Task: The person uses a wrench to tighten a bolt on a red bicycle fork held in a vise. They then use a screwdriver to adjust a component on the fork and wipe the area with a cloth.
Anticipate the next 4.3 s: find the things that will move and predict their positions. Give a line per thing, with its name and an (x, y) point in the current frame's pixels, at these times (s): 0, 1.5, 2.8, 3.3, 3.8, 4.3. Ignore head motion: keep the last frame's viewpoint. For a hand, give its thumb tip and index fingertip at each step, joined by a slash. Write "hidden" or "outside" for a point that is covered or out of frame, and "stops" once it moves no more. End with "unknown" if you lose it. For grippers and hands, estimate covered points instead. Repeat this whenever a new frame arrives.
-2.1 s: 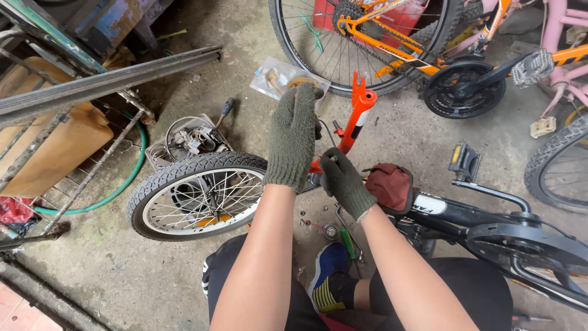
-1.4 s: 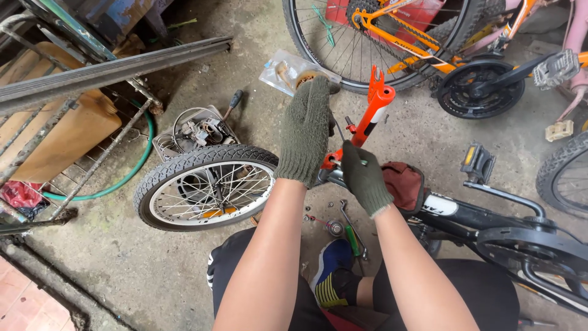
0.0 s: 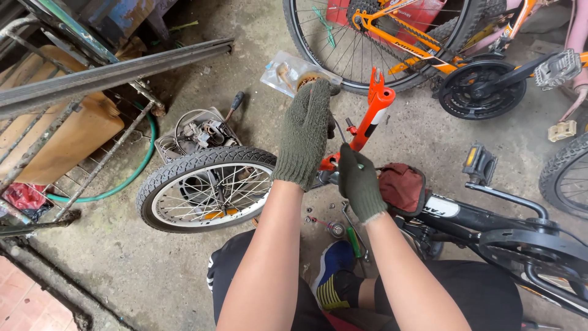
white and teal toothbrush: (360, 166) (367, 168) (377, 166) (363, 164) (359, 161) (350, 169)
left hand: (319, 87)/(337, 101) (320, 87)/(333, 80) (320, 89)/(334, 87) (308, 78)/(345, 88) (288, 85)/(334, 81) (350, 99)/(334, 81)
right hand: (345, 145)/(341, 163) (352, 146)/(347, 161) (372, 147)/(357, 165) (342, 144)/(339, 162) (341, 143)/(340, 162) (346, 146)/(334, 167)

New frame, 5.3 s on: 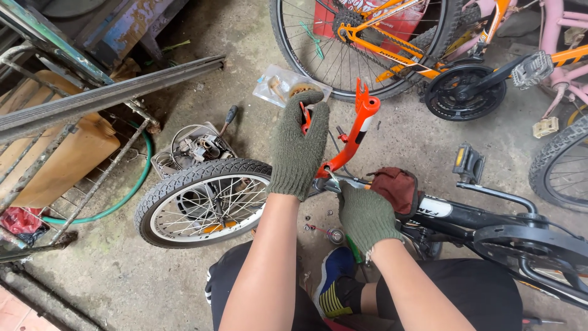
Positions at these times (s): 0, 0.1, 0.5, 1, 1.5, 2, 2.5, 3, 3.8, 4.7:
white and teal toothbrush: (334, 180) (337, 180) (338, 178) (338, 192) (334, 188) (334, 194) (337, 182) (337, 184) (332, 190) (330, 186)
left hand: (326, 103)/(318, 92) (332, 107)/(322, 94) (327, 117)/(325, 96) (329, 105)/(327, 90) (331, 103)/(324, 92) (331, 106)/(320, 94) (334, 105)/(323, 91) (332, 103)/(324, 93) (333, 104)/(316, 97) (326, 101)/(319, 90)
right hand: (345, 197)/(348, 190) (346, 196)/(345, 190) (348, 198)/(349, 190) (336, 217)/(348, 203) (335, 209)/(348, 201) (335, 223)/(343, 213) (339, 216)/(347, 185) (337, 211)/(343, 196) (331, 218)/(341, 194) (331, 211)/(333, 198)

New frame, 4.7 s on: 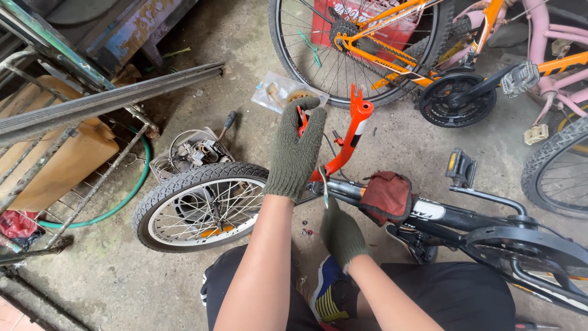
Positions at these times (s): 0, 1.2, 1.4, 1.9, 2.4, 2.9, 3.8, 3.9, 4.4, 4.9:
white and teal toothbrush: (325, 191) (333, 197) (333, 191) (330, 195) (324, 210) (330, 189) (329, 192) stops
left hand: (321, 107)/(315, 98) (323, 114)/(323, 106) (323, 113)/(322, 103) (321, 114)/(320, 104) (323, 117)/(321, 104) (321, 109)/(319, 99) (318, 117)/(323, 108) (313, 112)/(323, 112) (326, 125)/(327, 116) (311, 119)/(321, 103)
right hand: (326, 215)/(328, 203) (329, 226)/(340, 213) (330, 222)/(341, 215) (325, 220)/(335, 218) (330, 236)/(330, 217) (329, 217)/(341, 204) (333, 224)/(337, 211) (337, 229)/(343, 212) (329, 223)/(338, 206) (334, 215)/(346, 205)

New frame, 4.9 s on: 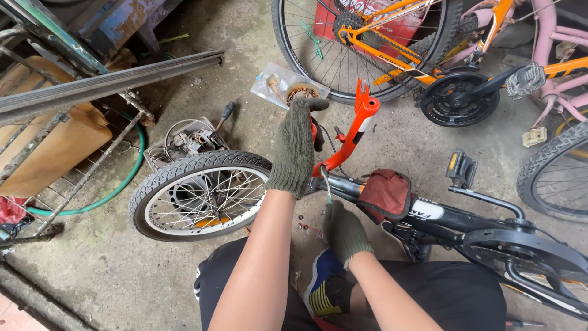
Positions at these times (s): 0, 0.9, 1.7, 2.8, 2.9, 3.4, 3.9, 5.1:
white and teal toothbrush: (328, 190) (325, 191) (325, 183) (322, 195) (318, 194) (316, 186) hidden (323, 146)
left hand: (315, 115)/(325, 98) (324, 134)/(323, 107) (317, 116)/(324, 108) (316, 120)/(324, 104) (306, 109)/(319, 101) (316, 117)/(321, 105) (313, 127)/(313, 89) (244, 105)/(278, 91)
right hand: (332, 212)/(343, 202) (324, 213)/(329, 216) (322, 212)/(328, 205) (310, 219)/(324, 208) (308, 213)/(324, 202) (329, 193)/(309, 207) (299, 206)/(296, 199) (344, 195)/(334, 167)

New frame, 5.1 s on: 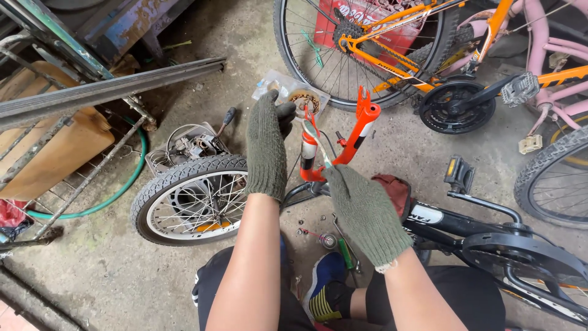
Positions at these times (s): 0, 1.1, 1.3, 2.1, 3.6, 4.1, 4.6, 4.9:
white and teal toothbrush: (321, 149) (343, 152) (330, 141) (328, 153) (324, 122) (327, 127) (300, 119) (294, 128)
left hand: (245, 110)/(278, 96) (281, 110)/(322, 110) (298, 117)/(316, 115) (302, 119)/(314, 118) (322, 150)/(309, 115) (278, 108)/(285, 94) (313, 136)/(290, 107) (302, 134)/(295, 108)
right hand: (341, 197)/(332, 170) (348, 191)/(347, 184) (347, 190)/(348, 178) (340, 200)/(342, 185) (338, 150)/(340, 139) (355, 155)/(349, 128) (322, 180)/(327, 146) (309, 246)/(314, 210)

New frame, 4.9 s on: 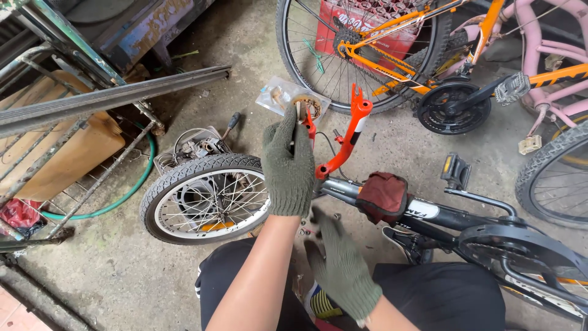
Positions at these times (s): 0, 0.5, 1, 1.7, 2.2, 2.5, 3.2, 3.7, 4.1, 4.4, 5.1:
white and teal toothbrush: (296, 127) (297, 130) (296, 113) hidden hidden hidden hidden (322, 194) (322, 176) (317, 169) (311, 200)
right hand: (312, 243)/(316, 208) (343, 280)/(346, 249) (338, 279)/(339, 250) (337, 277)/(336, 249) (334, 275)/(333, 250) (336, 276)/(333, 250) (326, 67)/(332, 57) (331, 66)/(331, 64) (331, 65)/(334, 70) stops

